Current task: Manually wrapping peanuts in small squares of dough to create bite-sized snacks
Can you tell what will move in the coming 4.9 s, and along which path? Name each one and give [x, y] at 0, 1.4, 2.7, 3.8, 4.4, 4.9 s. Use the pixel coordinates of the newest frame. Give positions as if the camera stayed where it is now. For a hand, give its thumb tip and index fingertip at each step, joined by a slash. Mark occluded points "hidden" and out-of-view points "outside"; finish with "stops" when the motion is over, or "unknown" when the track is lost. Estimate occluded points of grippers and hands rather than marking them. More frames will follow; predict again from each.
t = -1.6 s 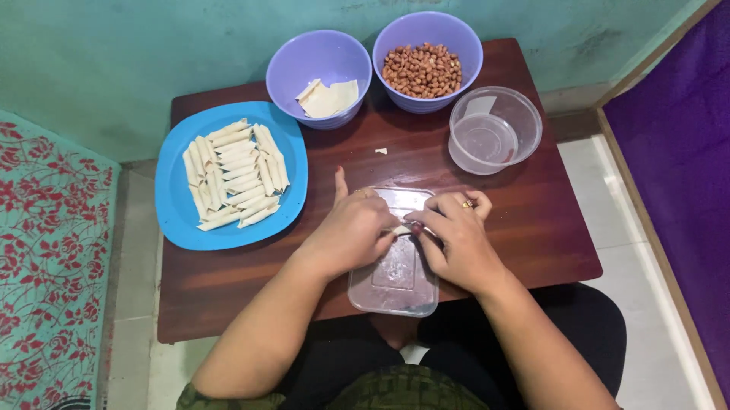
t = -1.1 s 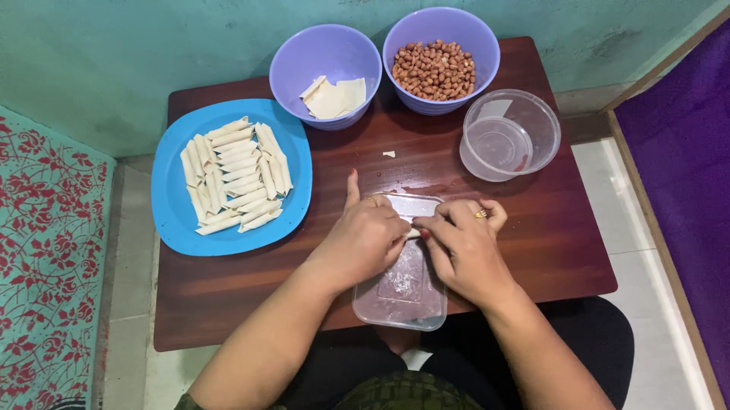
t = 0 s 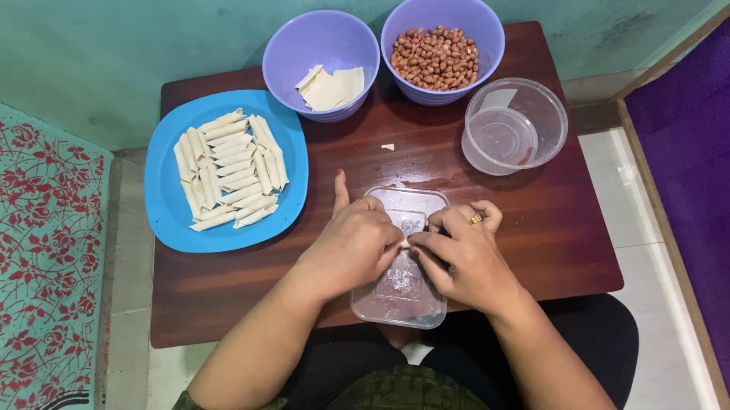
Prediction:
rolled dough snack: [405, 243] [403, 248] [242, 142] hidden hidden hidden
left hand: [397, 248]/[397, 246] [402, 254]/[395, 251] [238, 152]/[240, 148] [212, 133]/[217, 131] [227, 143]/[226, 142] [277, 104]/[277, 95]
right hand: [417, 250]/[415, 245] [414, 258]/[413, 249] [427, 240]/[427, 230] [423, 241]/[421, 242] [415, 251]/[415, 252] [414, 249]/[416, 252]

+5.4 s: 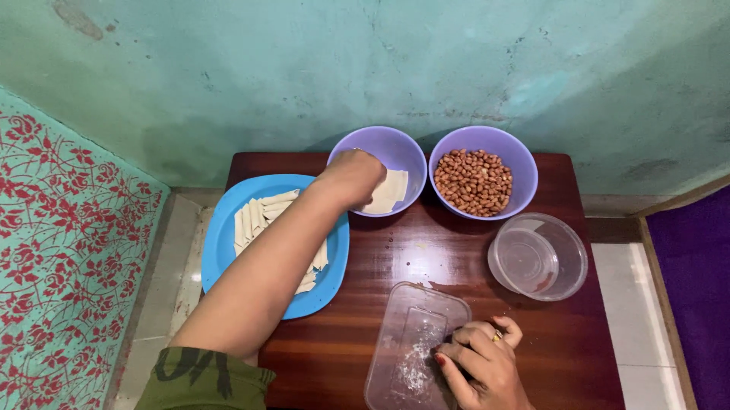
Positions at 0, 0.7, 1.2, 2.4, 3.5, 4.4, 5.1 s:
square dough wrapper: hidden [378, 188] [396, 235] [414, 363] stops
left hand: [361, 196]/[368, 189] [358, 199]/[378, 177] [391, 232]/[392, 242] [419, 367]/[426, 354] [417, 334]/[432, 335] [441, 314]/[437, 303] [406, 280]/[405, 283]
right hand: [439, 355]/[439, 357] [441, 355]/[443, 361] [445, 356]/[443, 359] [445, 348]/[447, 346] [453, 346]/[444, 350] [500, 267]/[511, 278] [481, 175]/[474, 174]

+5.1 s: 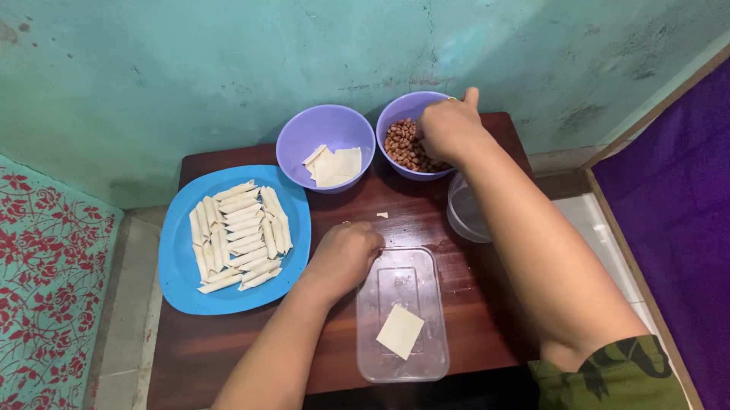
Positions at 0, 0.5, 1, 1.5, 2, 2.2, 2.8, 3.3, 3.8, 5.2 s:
square dough wrapper: [400, 331] [400, 331] [400, 331] [400, 324] [398, 321] [397, 318] [398, 316] [400, 317] stops
pinch of peanuts: hidden [427, 125] [446, 289] hidden hidden hidden hidden hidden hidden hidden
left hand: [375, 253]/[375, 256] [375, 245]/[378, 254] [376, 255]/[377, 263] [390, 373]/[388, 352] [396, 361]/[388, 354] [398, 357]/[390, 354] [398, 355]/[394, 348] [398, 357]/[399, 348] [399, 357]/[395, 350] [399, 348]/[391, 340]
right hand: [431, 141]/[425, 142] [439, 127]/[431, 131] [454, 297]/[446, 287] [409, 350]/[398, 344] [411, 348]/[398, 344] [408, 345]/[398, 343] [416, 350]/[408, 348] [409, 356]/[404, 347] stops

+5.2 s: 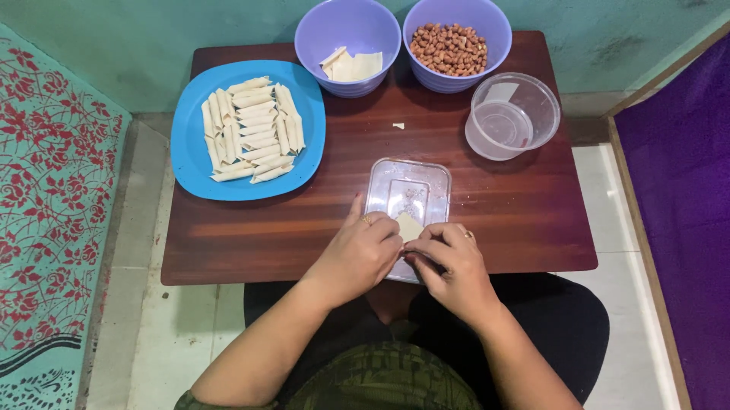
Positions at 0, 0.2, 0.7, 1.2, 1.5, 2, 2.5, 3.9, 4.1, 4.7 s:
right hand: [411, 255]/[406, 247] [414, 252]/[407, 247] [410, 250]/[406, 244] [409, 253]/[410, 245] [410, 250]/[411, 243] [411, 254]/[412, 248] [413, 249]/[412, 244] [414, 245]/[413, 239] [415, 247]/[412, 237] [470, 239]/[484, 209]

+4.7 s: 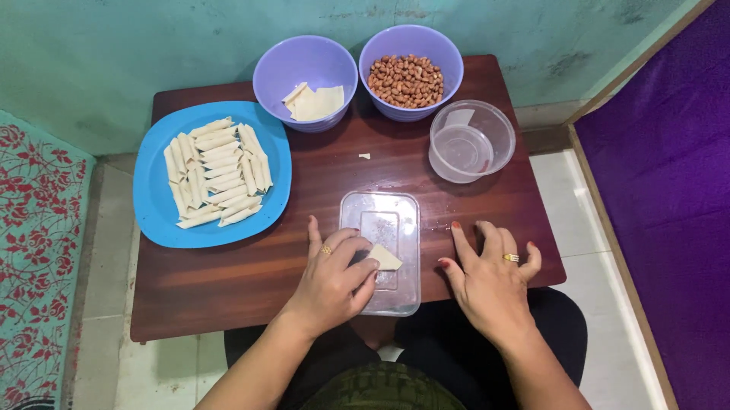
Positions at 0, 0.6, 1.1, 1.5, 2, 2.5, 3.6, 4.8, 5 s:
right hand: [444, 262]/[455, 230] [399, 272]/[383, 253] [394, 276]/[375, 259] [453, 260]/[427, 248] [464, 255]/[455, 224] [391, 269]/[369, 248] [403, 269]/[376, 254] [423, 269]/[407, 243] [394, 278]/[376, 258]

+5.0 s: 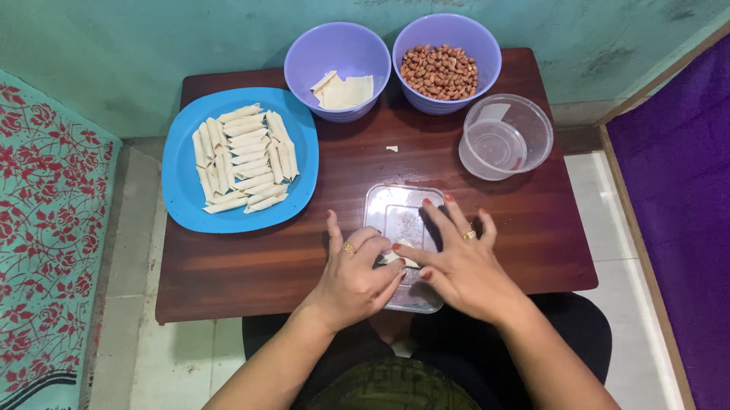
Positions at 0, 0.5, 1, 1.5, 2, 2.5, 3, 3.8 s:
square dough wrapper: [401, 257] [408, 256] [405, 253] [402, 248] [402, 249] [403, 246] [407, 240] [402, 255]
left hand: [404, 270]/[401, 266] [400, 265]/[396, 259] [400, 258]/[397, 254] [399, 259]/[396, 254] [400, 256]/[396, 250] [398, 251]/[395, 243] [400, 242]/[394, 239] [401, 261]/[394, 253]
right hand: [417, 277]/[397, 256] [437, 263]/[438, 241] [408, 267]/[411, 260] [410, 259]/[409, 251] [411, 260]/[408, 249] [412, 261]/[408, 245] [411, 254]/[409, 240] [412, 264]/[410, 258]

